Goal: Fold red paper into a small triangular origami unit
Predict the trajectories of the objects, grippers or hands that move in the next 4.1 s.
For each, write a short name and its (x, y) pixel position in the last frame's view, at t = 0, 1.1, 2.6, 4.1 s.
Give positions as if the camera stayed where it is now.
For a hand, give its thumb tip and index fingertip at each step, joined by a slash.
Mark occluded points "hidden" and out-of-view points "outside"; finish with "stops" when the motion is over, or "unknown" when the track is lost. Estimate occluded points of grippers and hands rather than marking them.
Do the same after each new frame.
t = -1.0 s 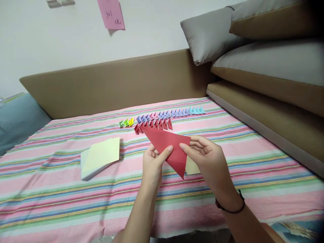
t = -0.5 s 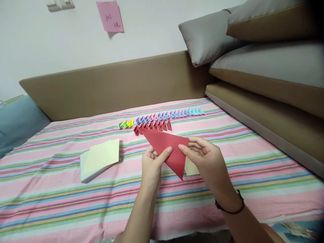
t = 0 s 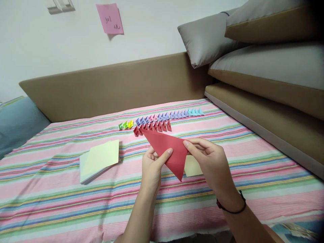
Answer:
red square origami paper: (170, 148) (174, 146) (171, 160) (177, 166)
left hand: (173, 148)/(168, 145) (167, 147)/(164, 146) (161, 152)/(167, 154) (168, 155)/(173, 158)
right hand: (184, 142)/(182, 143) (191, 139)/(192, 132) (207, 140)/(203, 140) (190, 154)/(189, 148)

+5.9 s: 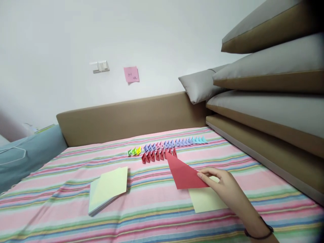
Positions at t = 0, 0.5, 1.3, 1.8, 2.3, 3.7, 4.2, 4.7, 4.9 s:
red square origami paper: (184, 175) (181, 171) (175, 180) (184, 177) (186, 180) (188, 184) (174, 180) (176, 185) (181, 189)
right hand: (199, 172)/(196, 177) (198, 171)/(196, 176) (182, 187)/(180, 168) (190, 175)/(185, 167) (196, 172)/(191, 166) (195, 176)/(194, 167) (192, 183)/(177, 171) (185, 186)/(182, 169) (187, 185)/(183, 176)

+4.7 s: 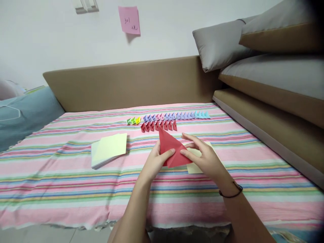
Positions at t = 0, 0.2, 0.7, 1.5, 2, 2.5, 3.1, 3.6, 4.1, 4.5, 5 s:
red square origami paper: (173, 150) (177, 154) (182, 151) (188, 145) (189, 146) (189, 147) (188, 147) (180, 146) (178, 145) (179, 147) (179, 148)
left hand: (176, 148)/(174, 140) (175, 145)/(176, 138) (180, 153)/(175, 149) (176, 145)/(173, 144) (178, 145)/(176, 143) (179, 145)/(179, 144) (178, 144)/(179, 148) (170, 142)/(170, 144) (167, 141)/(168, 144) (167, 142)/(168, 146) (170, 144)/(169, 150)
right hand: (181, 151)/(180, 137) (184, 151)/(180, 143) (184, 149)/(183, 142) (185, 145)/(187, 139) (185, 146)/(186, 139) (185, 146)/(187, 139) (184, 146)/(185, 140) (186, 147)/(184, 143) (186, 147)/(182, 147) (184, 148)/(182, 151) (187, 145)/(185, 149)

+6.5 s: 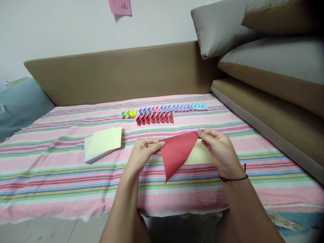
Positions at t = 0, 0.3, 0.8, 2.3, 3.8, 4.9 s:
red square origami paper: (177, 151) (176, 150) (175, 140) (161, 132) (179, 131) (174, 143)
left hand: (167, 143)/(163, 150) (165, 143)/(162, 150) (162, 136)/(162, 140) (148, 130)/(148, 132) (161, 134)/(156, 125) (164, 139)/(170, 133)
right hand: (197, 131)/(200, 134) (199, 129)/(201, 134) (178, 140)/(171, 146) (161, 151)/(159, 160) (189, 133)/(187, 135) (183, 141)/(178, 145)

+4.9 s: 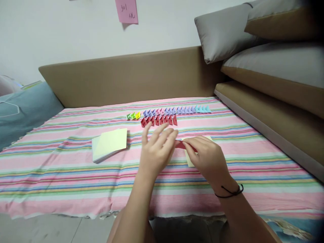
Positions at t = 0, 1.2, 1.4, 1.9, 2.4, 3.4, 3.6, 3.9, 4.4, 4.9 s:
red square origami paper: (179, 144) (175, 137) (175, 137) (174, 138) (175, 138) (174, 136) (174, 136) (173, 136) (186, 142) (177, 133)
left hand: (170, 140)/(176, 135) (166, 135)/(166, 136) (167, 135)/(167, 136) (166, 135)/(165, 138) (171, 136)/(169, 137) (169, 135)/(168, 138) (167, 135)/(167, 137) (167, 135)/(167, 137) (190, 146)/(185, 134) (162, 133)/(163, 134)
right hand: (188, 143)/(183, 146) (190, 141)/(185, 143) (187, 143)/(185, 148) (187, 144)/(183, 143) (187, 141)/(186, 144) (187, 139)/(186, 143) (184, 140)/(184, 142) (186, 137)/(186, 143) (186, 140)/(189, 145) (195, 136)/(196, 137)

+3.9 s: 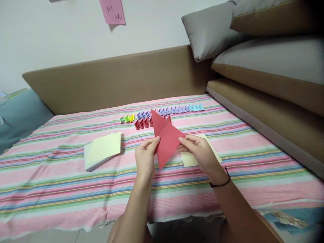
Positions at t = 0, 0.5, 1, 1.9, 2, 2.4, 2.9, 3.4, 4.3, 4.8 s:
red square origami paper: (167, 138) (179, 143) (169, 134) (169, 139) (170, 139) (161, 140) (164, 155) (174, 138) (157, 137) (165, 141)
left hand: (160, 137)/(160, 139) (182, 147)/(178, 135) (155, 136)/(156, 136) (153, 139)/(146, 128) (151, 137)/(147, 128) (149, 142)/(149, 138) (160, 150)/(165, 153) (139, 133)/(152, 131) (162, 138)/(163, 138) (155, 137)/(157, 133)
right hand: (179, 138)/(179, 144) (178, 141)/(182, 146) (188, 136)/(189, 137) (184, 140)/(184, 133) (185, 139)/(185, 132) (178, 137)/(179, 135) (170, 145)/(168, 149) (192, 131)/(192, 131) (174, 140)/(168, 133) (177, 134)/(177, 130)

